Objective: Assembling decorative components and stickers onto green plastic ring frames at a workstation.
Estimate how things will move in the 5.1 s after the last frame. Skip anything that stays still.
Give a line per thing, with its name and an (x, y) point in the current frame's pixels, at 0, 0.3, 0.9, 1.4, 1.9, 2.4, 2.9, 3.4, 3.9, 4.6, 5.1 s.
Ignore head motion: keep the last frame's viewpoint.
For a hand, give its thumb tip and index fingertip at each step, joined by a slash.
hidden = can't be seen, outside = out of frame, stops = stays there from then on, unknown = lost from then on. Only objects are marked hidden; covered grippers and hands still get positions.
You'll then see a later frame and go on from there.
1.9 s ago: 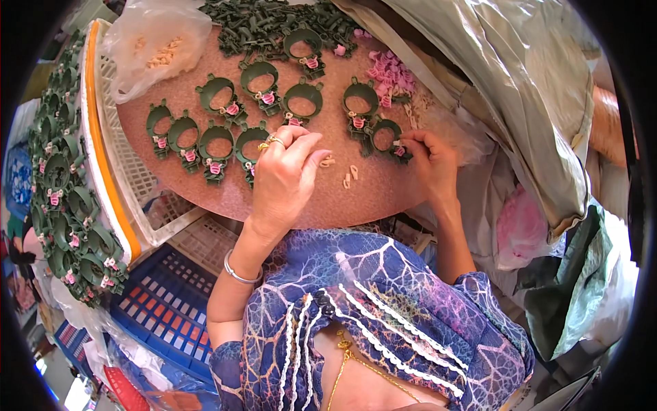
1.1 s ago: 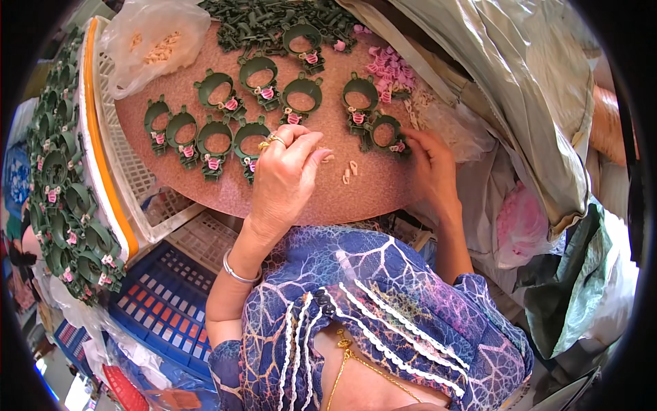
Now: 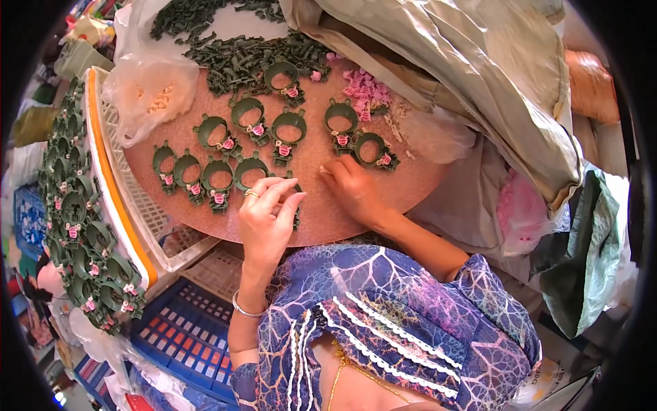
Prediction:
green bear-shaped ring frame: (372, 151) (372, 151) (372, 151) (372, 151) (372, 151) (347, 160) (332, 167) (347, 173) (310, 182) (284, 178) (268, 180)
bunch of small beige plastic pieces: (324, 170) (293, 174) (210, 141) hidden hidden hidden hidden hidden hidden hidden hidden
small pink striped decoration: (385, 160) (385, 160) (385, 160) (385, 160) (385, 160) (354, 177) (338, 183) (351, 192) (317, 202) (299, 198) (285, 194)
left hand: (299, 195)/(293, 181) (272, 170)/(299, 160) (192, 126)/(199, 120) (139, 98)/(149, 80) (138, 159)/(146, 137) (234, 229)/(232, 211) (261, 226)/(256, 208) (292, 222)/(290, 201) (283, 186)/(303, 171) (275, 204)/(275, 179) (250, 200)/(261, 180)
right hand: (322, 177)/(325, 168) (298, 183)/(297, 166) (299, 177)/(297, 171) (363, 142)/(360, 137) (398, 173)/(400, 142) (353, 197)/(359, 162) (364, 153)/(367, 145) (357, 158)/(358, 148) (319, 177)/(321, 155) (299, 197)/(299, 193) (318, 176)/(318, 172)

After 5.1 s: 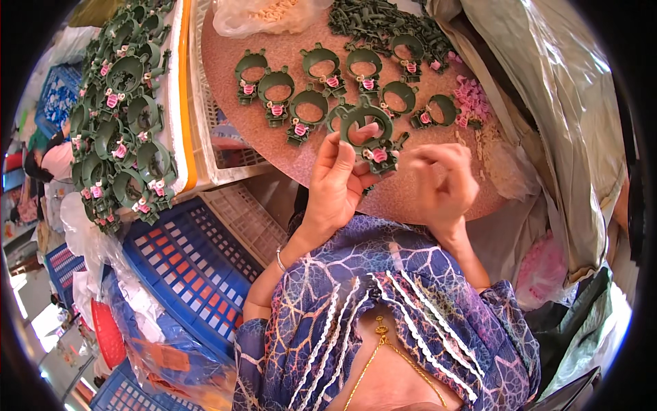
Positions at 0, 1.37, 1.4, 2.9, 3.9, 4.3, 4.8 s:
green bear-shaped ring frame: (369, 134) (376, 140) (376, 139) (374, 150) (301, 166) (319, 170) (315, 179)
small pink striped decoration: (380, 155) (383, 157) (383, 156) (375, 175) (297, 185) (311, 186) (308, 195)
small cream plastic arm piece: (394, 154) (397, 152) (395, 151) (384, 165) hidden hidden hidden
left hand: (344, 144)/(360, 130) (352, 150)/(362, 136) (355, 152)/(363, 136) (353, 155)/(364, 140) (279, 187)/(290, 185) (294, 185)/(307, 188) (295, 193)/(307, 193)
right hand: (418, 153)/(424, 150) (404, 159)/(409, 150) (404, 159)/(408, 150) (395, 155)/(391, 124) (387, 178)/(383, 157) (426, 160)/(425, 153) (412, 149)/(414, 138)

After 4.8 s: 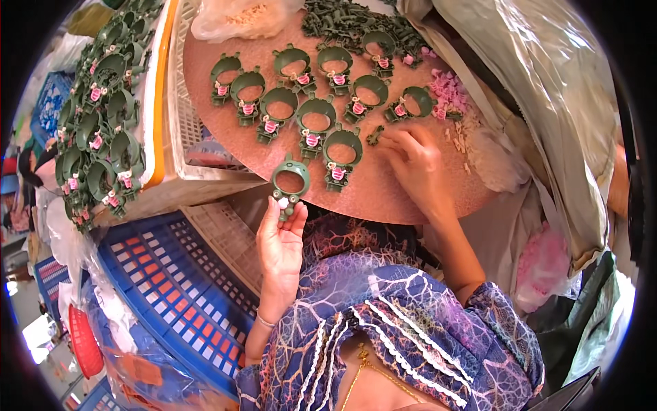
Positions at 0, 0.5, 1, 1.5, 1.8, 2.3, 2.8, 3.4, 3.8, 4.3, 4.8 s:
green bear-shaped ring frame: (289, 185) (298, 181) (313, 184) (314, 186) (315, 184) (323, 183) (329, 176) stops
small green plastic leg piece: (375, 135) (399, 141) (336, 198) (320, 205) (317, 204) hidden hidden hidden hidden hidden hidden
small pink striped decoration: (283, 202) (294, 197) (309, 200) (312, 200) (315, 200) (324, 200) (329, 194) hidden hidden hidden hidden
left hand: (269, 199)/(281, 199) (276, 197)/(290, 196) (289, 198)/(303, 197) (292, 198)/(306, 194) (295, 198)/(309, 194) (305, 201)/(317, 196) (316, 196)/(309, 204) (322, 200)/(308, 181) (319, 197)/(309, 180) (321, 196)/(308, 184) (324, 198)/(310, 186)
right hand: (389, 146)/(390, 133) (415, 141)/(406, 136) (348, 197)/(351, 189) (330, 203)/(334, 196) (326, 199)/(333, 195) (335, 196)/(339, 188) (342, 193)/(351, 187) (338, 185)/(344, 179) (344, 182)/(344, 177) (346, 188)/(349, 180) (348, 188)/(347, 180)

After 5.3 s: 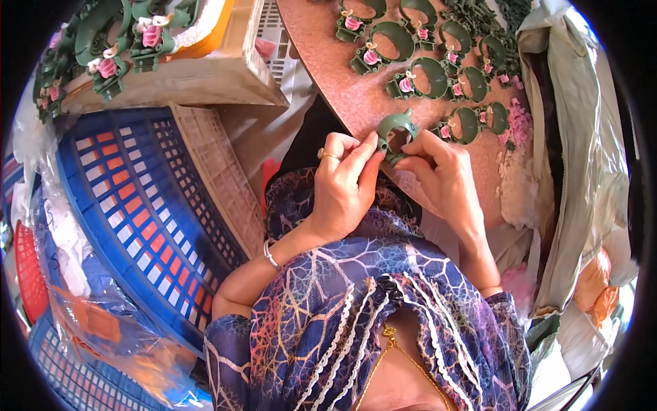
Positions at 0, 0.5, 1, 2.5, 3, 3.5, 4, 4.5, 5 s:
green bear-shaped ring frame: (395, 135) (399, 126) (387, 114) (323, 106) (370, 142) (351, 130) (354, 142) (360, 112) (332, 91)
left hand: (379, 157)/(377, 136) (382, 166)/(401, 144) (357, 127)/(358, 104) (293, 124)/(303, 108) (341, 112)/(352, 95) (334, 99)/(349, 82) (340, 111)/(351, 87) (324, 117)/(329, 90) (315, 126)/(319, 91)
right hand: (407, 160)/(412, 151) (414, 150)/(419, 129) (403, 147)/(406, 135) (374, 191)/(373, 184) (393, 174)/(392, 171) (386, 195)/(389, 193) (427, 191)/(439, 192) (450, 143)/(460, 131) (377, 121)/(378, 113)

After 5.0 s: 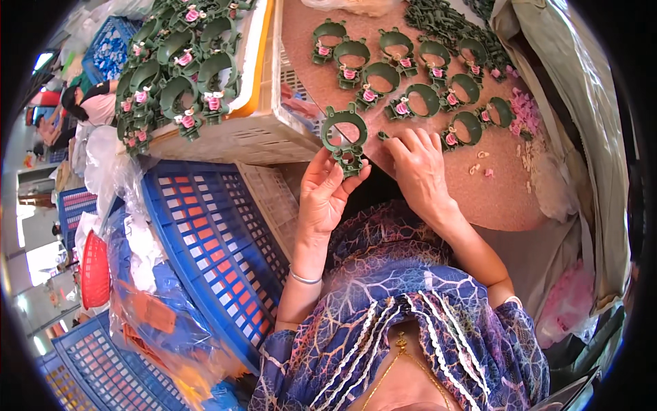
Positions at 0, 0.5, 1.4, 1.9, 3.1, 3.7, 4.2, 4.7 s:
green bear-shaped ring frame: (345, 138) (391, 157) (410, 153) (413, 155) (387, 145) (388, 146) (405, 153) (403, 151)
small green plastic leg piece: (383, 136) (455, 175) hidden hidden (460, 177) stops
small pink striped decoration: (489, 173) (489, 173) (411, 177) (414, 180) (391, 166) (390, 166) (399, 176) (403, 174)
small cream plastic arm piece: (423, 162) (423, 162) (423, 162) (423, 162) (423, 162) (421, 164) (400, 171) (421, 171)
left hand: (336, 168)/(337, 140) (385, 187)/(365, 145) (398, 180)/(406, 157) (402, 183)/(408, 158) (380, 176)/(386, 154) (379, 174)/(383, 150) (395, 183)/(394, 154) (397, 187)/(396, 155)
right hand: (392, 156)/(390, 148) (457, 196)/(457, 185) (415, 185)/(420, 175) (419, 177)/(432, 166) (437, 167)/(442, 153) (435, 169)/(429, 159) (415, 182)/(412, 174) (422, 178)/(433, 178)

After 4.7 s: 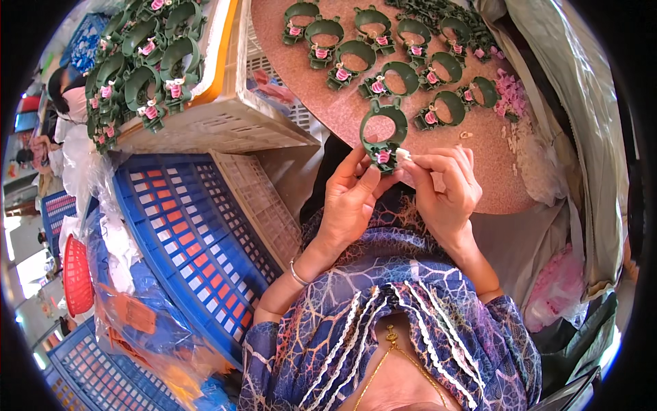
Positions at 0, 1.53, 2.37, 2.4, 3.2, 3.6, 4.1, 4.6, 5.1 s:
green bear-shaped ring frame: (383, 133) (374, 135) (398, 142) (398, 141) (408, 145) (408, 144) (410, 146) (401, 147) (406, 151)
small pink striped decoration: (383, 157) (375, 159) (394, 163) (395, 164) (402, 170) (402, 171) (403, 172) (395, 169) hidden
small cream plastic arm piece: (402, 153) (386, 152) (405, 157) (405, 156) hidden hidden hidden hidden hidden
small cream plastic arm piece: (456, 148) (456, 148) (421, 161) (422, 157) (399, 162) (397, 162) (393, 161) (390, 160) (393, 165)
left hand: (377, 170)/(376, 137) (364, 168)/(369, 145) (384, 168)/(391, 150) (384, 168)/(391, 150) (392, 175)/(396, 149) (394, 176)/(395, 149) (392, 175)/(399, 152) (385, 171)/(385, 146) (384, 175)/(386, 144)
right hand: (404, 162)/(416, 161) (477, 145)/(478, 138) (420, 168)/(420, 161) (420, 168)/(419, 162) (413, 174)/(413, 165) (411, 174)/(403, 161) (418, 175)/(411, 156) (415, 172)/(401, 148) (415, 162)/(420, 140)

